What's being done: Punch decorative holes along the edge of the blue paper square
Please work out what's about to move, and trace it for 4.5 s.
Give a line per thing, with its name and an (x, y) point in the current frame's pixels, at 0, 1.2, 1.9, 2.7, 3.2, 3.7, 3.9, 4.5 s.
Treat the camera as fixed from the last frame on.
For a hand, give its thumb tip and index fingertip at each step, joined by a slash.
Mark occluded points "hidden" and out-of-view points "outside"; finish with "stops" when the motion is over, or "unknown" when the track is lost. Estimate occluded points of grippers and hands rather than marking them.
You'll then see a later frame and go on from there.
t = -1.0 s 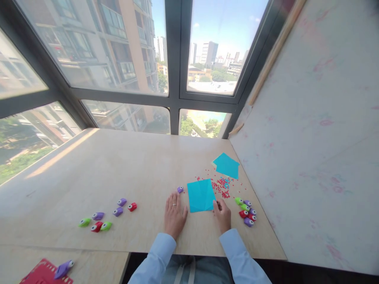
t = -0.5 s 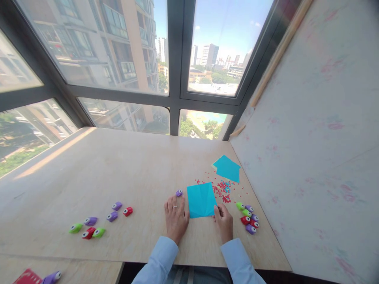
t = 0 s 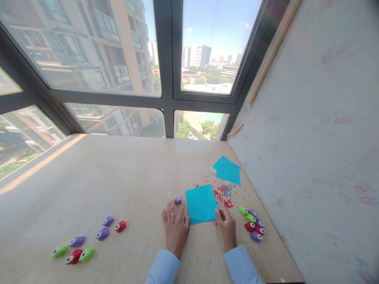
blue paper square: (201, 204) (202, 200) (202, 204) (202, 212) (197, 215) (213, 202) (214, 202) (173, 222)
purple craft punch: (178, 200) (178, 200) (178, 199) (171, 210) (164, 199) (166, 197) (167, 197) (148, 202)
left hand: (183, 214)/(183, 203) (176, 205)/(175, 199) (175, 205)/(176, 196) (171, 215)/(169, 208) (165, 202)/(163, 197) (167, 201)/(165, 197) (167, 201)/(165, 197) (146, 206)/(146, 203)
right hand: (216, 209)/(215, 212) (216, 205)/(215, 206) (217, 210)/(215, 209) (218, 218)/(217, 215) (214, 215)/(213, 213) (229, 206)/(227, 202) (229, 209)/(228, 204) (186, 237)/(187, 239)

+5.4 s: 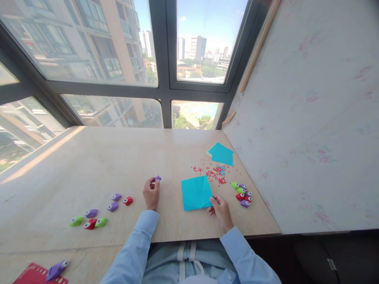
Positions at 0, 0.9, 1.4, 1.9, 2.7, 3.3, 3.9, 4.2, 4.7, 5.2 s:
purple craft punch: (158, 179) (175, 181) stops
left hand: (158, 180)/(156, 178) (172, 184)/(174, 179) (174, 182)/(173, 176) stops

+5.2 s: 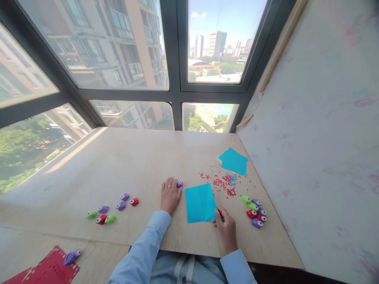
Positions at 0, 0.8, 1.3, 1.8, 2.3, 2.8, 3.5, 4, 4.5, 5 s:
purple craft punch: (179, 184) (179, 184) (180, 184) (181, 186) (180, 187) (181, 187) (183, 191) stops
left hand: (180, 188)/(177, 180) (178, 188)/(178, 182) (180, 188)/(178, 184) (176, 189)/(180, 184) (175, 189)/(179, 184) (177, 189)/(180, 183) (182, 196)/(181, 186) (175, 193)/(175, 190) (180, 197)/(183, 190) (181, 197)/(183, 190)
right hand: (216, 210)/(214, 208) (216, 205)/(213, 202) (214, 203)/(212, 200) (213, 203)/(212, 201) (214, 204)/(213, 201) (212, 204)/(212, 201) (211, 208)/(212, 207) (209, 199)/(211, 205) (210, 193)/(211, 200) (211, 194)/(212, 200)

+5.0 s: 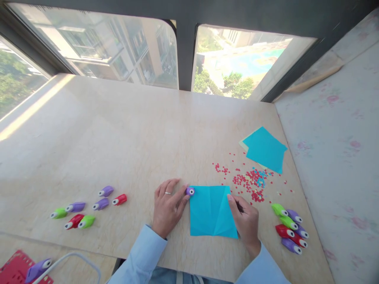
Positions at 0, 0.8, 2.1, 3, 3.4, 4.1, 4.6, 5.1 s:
left hand: (186, 196)/(189, 186) (187, 195)/(187, 184) (194, 189)/(181, 196) (194, 189)/(184, 195) (195, 193)/(186, 191) (196, 193)/(185, 190) (195, 192)/(185, 189) (188, 184)/(180, 185)
right hand: (229, 198)/(228, 203) (229, 196)/(225, 198) (229, 196)/(225, 195) stops

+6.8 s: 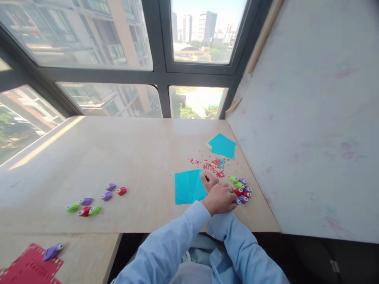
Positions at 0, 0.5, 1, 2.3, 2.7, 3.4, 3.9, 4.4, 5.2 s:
red craft punch: (121, 191) (121, 191) (121, 191) (136, 190) (139, 188) (146, 191) (148, 197) (166, 179) (171, 177)

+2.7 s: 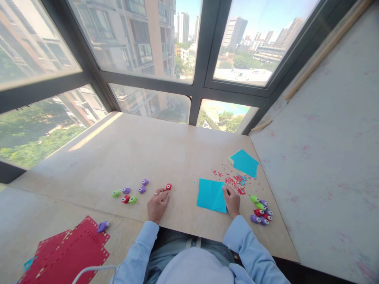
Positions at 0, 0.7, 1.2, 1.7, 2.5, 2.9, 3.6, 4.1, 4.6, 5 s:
blue paper square: (212, 196) (212, 196) (212, 196) (212, 195) (214, 194) (213, 196) (212, 198) (213, 202) (215, 219) (217, 224)
red craft punch: (168, 187) (174, 191) (176, 197) (191, 184) (196, 183) stops
left hand: (167, 193)/(169, 192) (170, 196)/(173, 190) (173, 200)/(177, 192) (190, 188)/(191, 184) (193, 185)/(196, 182) (193, 185)/(196, 181) (196, 184)/(196, 181) (191, 184)/(190, 182) (207, 215)/(207, 215) (209, 215)/(212, 216)
right hand: (224, 187)/(223, 191) (225, 187)/(224, 192) (225, 188)/(223, 191) (224, 187)/(223, 191) (227, 186)/(225, 191) (223, 188)/(222, 189) (221, 193)/(220, 190) (224, 200)/(224, 195) (223, 216)/(218, 211) (230, 220)/(222, 217)

